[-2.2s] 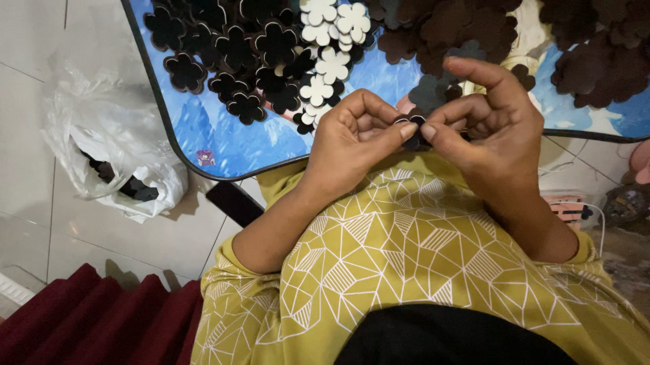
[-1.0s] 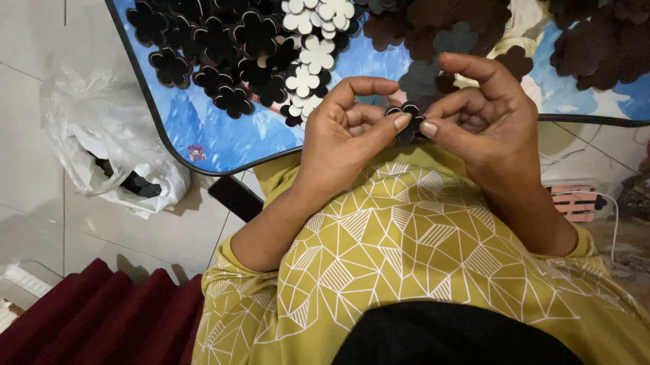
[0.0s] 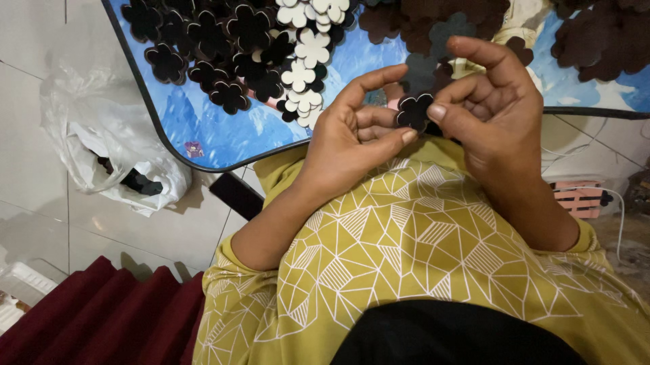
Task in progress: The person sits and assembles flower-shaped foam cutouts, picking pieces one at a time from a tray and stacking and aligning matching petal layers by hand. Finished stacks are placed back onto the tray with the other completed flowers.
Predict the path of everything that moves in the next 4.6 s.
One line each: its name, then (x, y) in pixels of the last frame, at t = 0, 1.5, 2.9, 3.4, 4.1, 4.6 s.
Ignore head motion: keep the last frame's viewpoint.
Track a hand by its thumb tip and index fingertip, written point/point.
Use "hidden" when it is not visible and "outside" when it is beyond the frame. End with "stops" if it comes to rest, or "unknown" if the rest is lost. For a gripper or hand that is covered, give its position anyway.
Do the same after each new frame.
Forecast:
layered black and brown flower stack: (415, 112) (398, 117) (395, 125) (269, 116) hidden hidden
small black-and-white flower cutout: (298, 75) (298, 75) (298, 75) (298, 75) (298, 75) (321, 85)
left hand: (408, 139)/(397, 73) (383, 128)/(374, 75) (378, 149)/(366, 88) (267, 131)/(246, 103) (319, 102)/(299, 74) (318, 90)/(306, 56)
right hand: (436, 112)/(455, 54) (408, 121)/(446, 43) (399, 125)/(434, 40) (379, 143)/(408, 30) (390, 121)/(393, 74) (388, 124)/(388, 76)

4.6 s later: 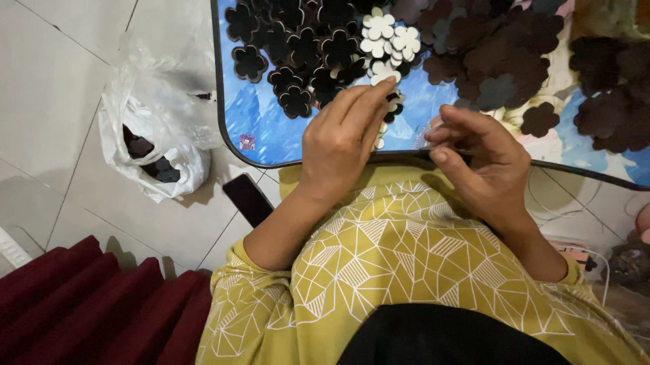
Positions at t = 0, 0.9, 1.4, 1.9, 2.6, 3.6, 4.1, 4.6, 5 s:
small black-and-white flower cutout: (385, 110) (423, 130) (423, 134) (423, 137) (423, 123) (428, 118) (442, 124) (443, 137) (440, 141)
left hand: (386, 110)/(390, 80) (407, 131)/(405, 84) (406, 137)/(396, 79) (407, 140)/(393, 79) (409, 125)/(405, 78) (411, 121)/(408, 75) (423, 130)/(421, 84) (424, 144)/(427, 95) (423, 144)/(423, 94)
right hand: (436, 151)/(447, 111) (442, 148)/(433, 134) (439, 146)/(426, 134) (502, 130)/(491, 117) (595, 57)/outside (601, 103)/outside (525, 162)/(550, 126) (454, 157)/(444, 140) (454, 164)/(447, 148)

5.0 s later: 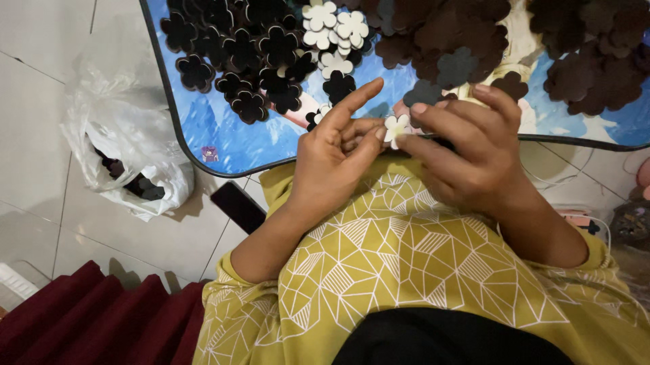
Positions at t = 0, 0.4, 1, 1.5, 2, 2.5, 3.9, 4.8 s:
small black-and-white flower cutout: (397, 130) (413, 156) (449, 149) (484, 128) (444, 149) (419, 139) (414, 136) (414, 137)
dark brown flower cutout: (422, 96) (422, 96) (422, 96) (420, 116) (418, 135) (413, 132) stops
left hand: (381, 134)/(375, 82) (394, 152)/(401, 111) (420, 136)/(419, 120) (441, 114)/(443, 97) (400, 121)/(406, 120) (391, 125)/(399, 126) (402, 141)/(399, 124) (402, 138)/(398, 118)
right hand: (416, 151)/(404, 137) (426, 144)/(453, 111) (470, 153)/(519, 111) (505, 134)/(558, 93) (470, 144)/(495, 101) (442, 139)/(463, 100) (436, 136)/(454, 100) (433, 143)/(456, 97)

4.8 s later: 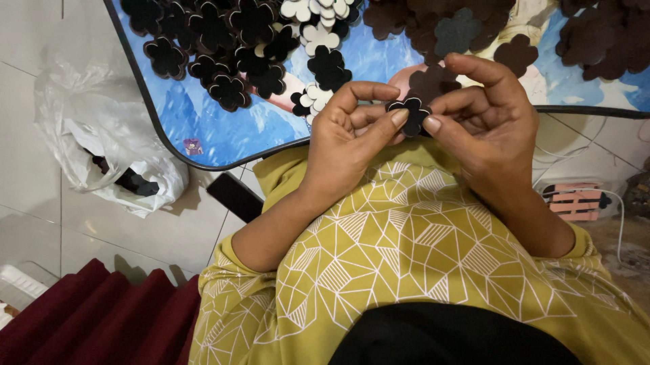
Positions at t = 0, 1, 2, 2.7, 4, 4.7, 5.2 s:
small black-and-white flower cutout: (410, 116) (409, 114) (425, 111) (420, 102) (443, 53) (440, 10) (419, 14)
dark brown flower cutout: (409, 116) (408, 114) (425, 111) (420, 102) (443, 53) (440, 12) (419, 16)
left hand: (397, 118)/(392, 96) (399, 116)/(393, 80) (396, 117)/(357, 44) (392, 112)/(364, 49) (413, 77)/outside (392, 1)/outside (401, 16)/outside
right hand: (432, 122)/(456, 68) (434, 116)/(453, 64) (432, 128)/(454, 67) (437, 117)/(512, 63) (455, 65)/outside (451, 12)/outside (433, 21)/outside

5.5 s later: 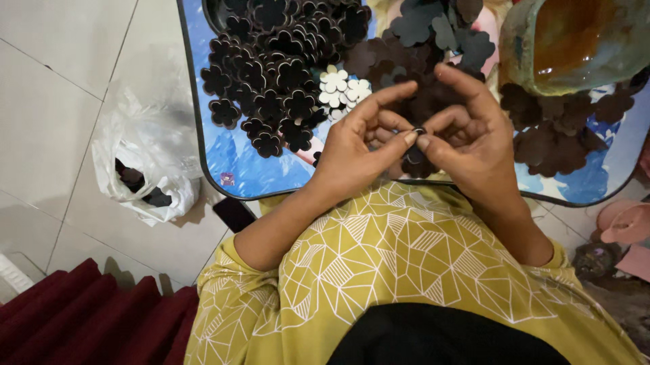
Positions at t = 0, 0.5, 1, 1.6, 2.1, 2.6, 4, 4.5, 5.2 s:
small black-and-white flower cutout: (417, 138) (406, 120) (400, 113) (395, 114) hidden hidden hidden hidden hidden
dark brown flower cutout: (417, 138) (406, 120) (400, 113) (395, 114) hidden hidden hidden hidden hidden
small black-and-white flower cutout: (344, 138) (344, 138) (344, 138) (344, 138) (344, 138) hidden hidden (359, 139) (397, 145)
left hand: (409, 140)/(406, 88) (393, 127)/(385, 84) (391, 122)/(383, 83) (392, 120)/(381, 76) (295, 79)/(243, 37) (376, 106)/(380, 71) (347, 149)/(352, 120) (355, 141)/(351, 133) (380, 159)/(374, 118)
right hand: (426, 139)/(448, 75) (436, 130)/(478, 81) (430, 122)/(460, 73) (433, 117)/(457, 72) (508, 104)/(556, 71) (510, 110)/(566, 60) (535, 182)/(530, 125) (421, 186)/(420, 149) (405, 148)/(428, 110)

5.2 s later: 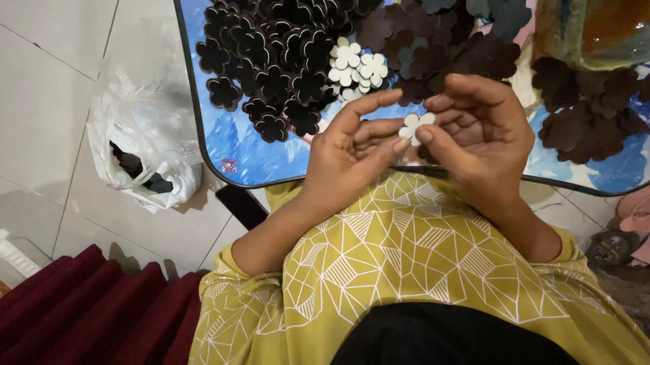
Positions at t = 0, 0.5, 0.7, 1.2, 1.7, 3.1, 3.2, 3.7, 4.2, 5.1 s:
small black-and-white flower cutout: (416, 128) (402, 121) (400, 120) (401, 123) (399, 121) (490, 106) (516, 100) (519, 107) (482, 131) (412, 156)
dark brown flower cutout: hidden hidden hidden hidden hidden hidden hidden hidden (420, 127) (411, 158)
left hand: (397, 144)/(392, 97) (385, 133)/(382, 90) (383, 130)/(379, 88) (381, 128)/(376, 85) (379, 129)/(372, 83) (398, 137)/(413, 124) (401, 126)/(413, 109) (438, 164)/(451, 128) (431, 141)/(428, 97) (390, 149)/(402, 86)
right hand: (425, 132)/(454, 87) (413, 140)/(407, 126) (409, 140)/(406, 125) (443, 141)/(425, 128) (450, 139)/(438, 128) (511, 122)/(558, 89) (531, 116)/(586, 88) (536, 125)/(588, 96) (503, 137)/(532, 99) (437, 151)/(451, 104)

